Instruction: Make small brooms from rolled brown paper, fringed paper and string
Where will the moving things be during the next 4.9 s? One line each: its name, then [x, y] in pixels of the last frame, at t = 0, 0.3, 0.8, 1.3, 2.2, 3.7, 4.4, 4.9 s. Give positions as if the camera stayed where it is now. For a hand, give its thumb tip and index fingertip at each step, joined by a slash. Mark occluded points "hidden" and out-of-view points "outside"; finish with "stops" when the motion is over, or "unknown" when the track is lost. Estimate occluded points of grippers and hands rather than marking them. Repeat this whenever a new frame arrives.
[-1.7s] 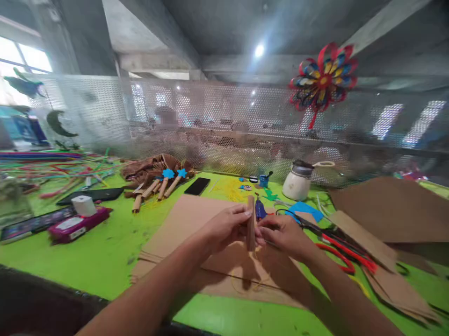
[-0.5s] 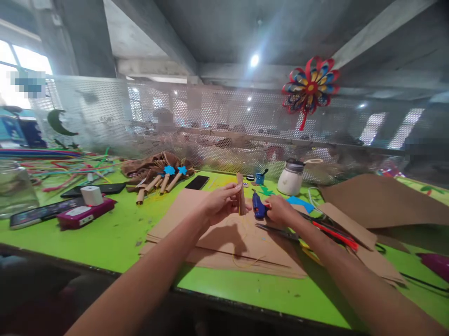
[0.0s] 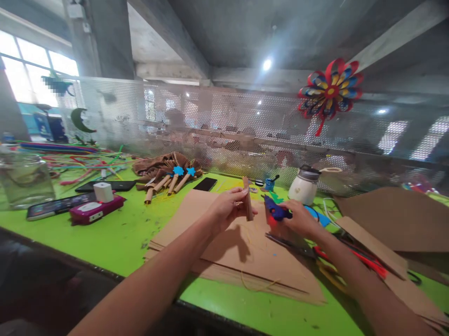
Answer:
folded brown paper bundle with yellow string: [248, 198] [245, 199] [246, 202] [248, 203] [252, 208] [251, 211] stops
blue hot glue gun: [276, 210] [291, 196] [292, 207] [293, 208] [292, 207] [290, 215] stops
left hand: [248, 192]/[247, 196] [246, 194]/[244, 197] [248, 198]/[246, 199] [250, 198]/[247, 201] [254, 203]/[252, 205] [253, 205]/[250, 210] [254, 207]/[250, 210] [254, 209]/[251, 213]
right hand: [283, 221]/[274, 210] [287, 204]/[284, 205] [292, 219]/[290, 223] [292, 218]/[289, 220] [291, 218]/[291, 221] [291, 225]/[292, 230] stops

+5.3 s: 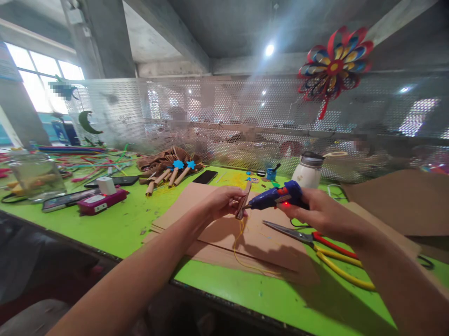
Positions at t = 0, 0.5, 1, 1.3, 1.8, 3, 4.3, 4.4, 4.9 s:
blue hot glue gun: [277, 197] [274, 200] [275, 198] [275, 203] [275, 202] [281, 193] [282, 189] [282, 189] [289, 183]
right hand: [280, 208]/[284, 212] [278, 211]/[279, 217] [278, 210]/[282, 214] [279, 215]/[280, 218] [279, 215]/[284, 219] [282, 203]/[287, 209] [283, 199]/[287, 205] [283, 198]/[288, 205] [288, 193]/[293, 201]

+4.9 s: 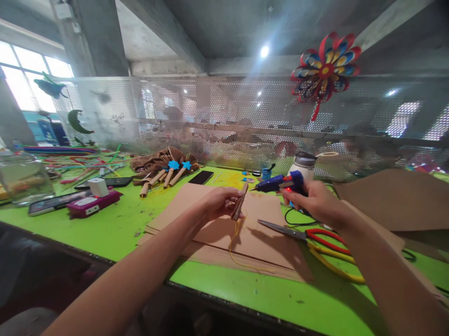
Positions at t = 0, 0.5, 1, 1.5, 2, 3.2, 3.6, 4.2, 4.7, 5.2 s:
blue hot glue gun: [282, 183] [269, 189] [258, 199] stops
right hand: [282, 193]/[287, 200] [270, 195]/[268, 190] [251, 198]/[250, 201] [242, 204]/[245, 204] [244, 207]/[246, 208] [240, 200]/[240, 198] [238, 206]/[240, 196] [253, 206]/[238, 196] [249, 208]/[236, 196] [257, 196]/[243, 190]

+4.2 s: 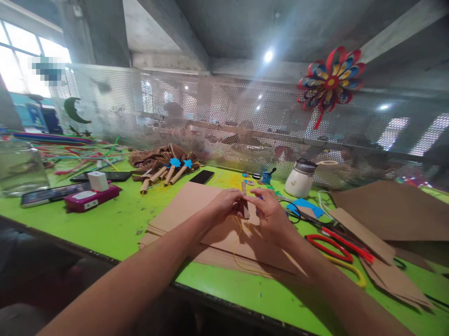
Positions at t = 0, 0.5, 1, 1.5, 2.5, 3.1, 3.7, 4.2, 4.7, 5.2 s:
folded brown paper bundle with yellow string: [245, 200] [245, 199] [248, 197] [246, 197] [248, 198] [253, 197] [253, 198] [250, 199] [247, 194] [243, 186]
left hand: [247, 198]/[248, 202] [245, 191]/[247, 198] [249, 203]/[247, 197] [247, 203]/[246, 197] [249, 203]/[248, 199] [254, 197]/[257, 193] [252, 194]/[258, 196] [253, 195]/[255, 200] [249, 190]/[252, 193] [242, 179]/[243, 182]
right hand: [258, 209]/[243, 198] [255, 211]/[242, 199] [264, 200]/[250, 193] [263, 206]/[245, 193] [262, 199]/[251, 191] [264, 188]/[258, 198] [265, 187]/[258, 194] [263, 189]/[257, 198] [260, 191]/[258, 201] [260, 191]/[260, 200]

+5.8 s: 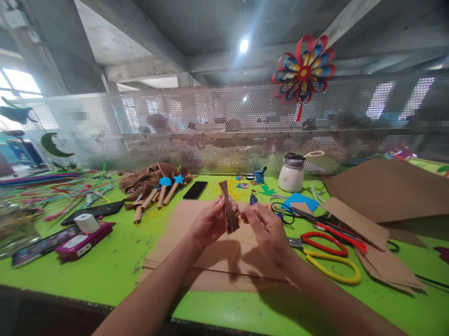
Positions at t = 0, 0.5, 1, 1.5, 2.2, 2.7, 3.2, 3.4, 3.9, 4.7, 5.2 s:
folded brown paper bundle with yellow string: [229, 206] [233, 217] [245, 228] [239, 215] [229, 202] [234, 199] [234, 203] [231, 206] [233, 206] stops
left hand: [225, 202]/[230, 204] [233, 210]/[239, 215] [244, 220]/[250, 223] [236, 208]/[245, 208] [227, 199]/[229, 198] [234, 203]/[236, 200] [237, 208]/[240, 202] [244, 215]/[241, 210] [235, 204]/[235, 204] [226, 197]/[222, 200] [229, 199]/[226, 202]
right hand: [248, 212]/[243, 222] [256, 200]/[263, 214] [254, 210]/[249, 198] [253, 203]/[244, 210] [261, 196]/[261, 208] [240, 215]/[240, 213] [246, 214]/[250, 224] [244, 218]/[248, 225] [245, 218]/[250, 226] [245, 220]/[253, 232] [242, 221]/[240, 219]

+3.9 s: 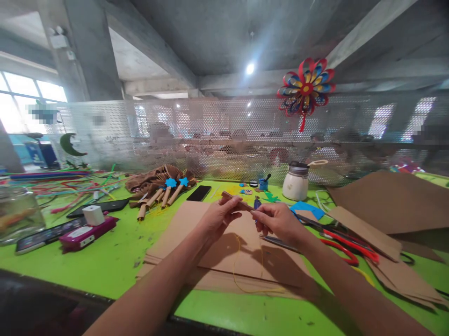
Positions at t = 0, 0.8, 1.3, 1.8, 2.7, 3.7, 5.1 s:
folded brown paper bundle with yellow string: [239, 203] [239, 204] [239, 206] [240, 208] [247, 195] [231, 212] [255, 184]
left hand: [241, 200]/[241, 200] [233, 192]/[228, 197] [235, 195]/[232, 199] [234, 194]/[231, 204] [218, 177]/[215, 189] unknown
right hand: [250, 214]/[255, 224] [250, 216]/[258, 230] [247, 217]/[245, 217] [247, 217]/[251, 229] [262, 203]/[261, 207] [250, 217]/[249, 221] [273, 194]/[271, 198]

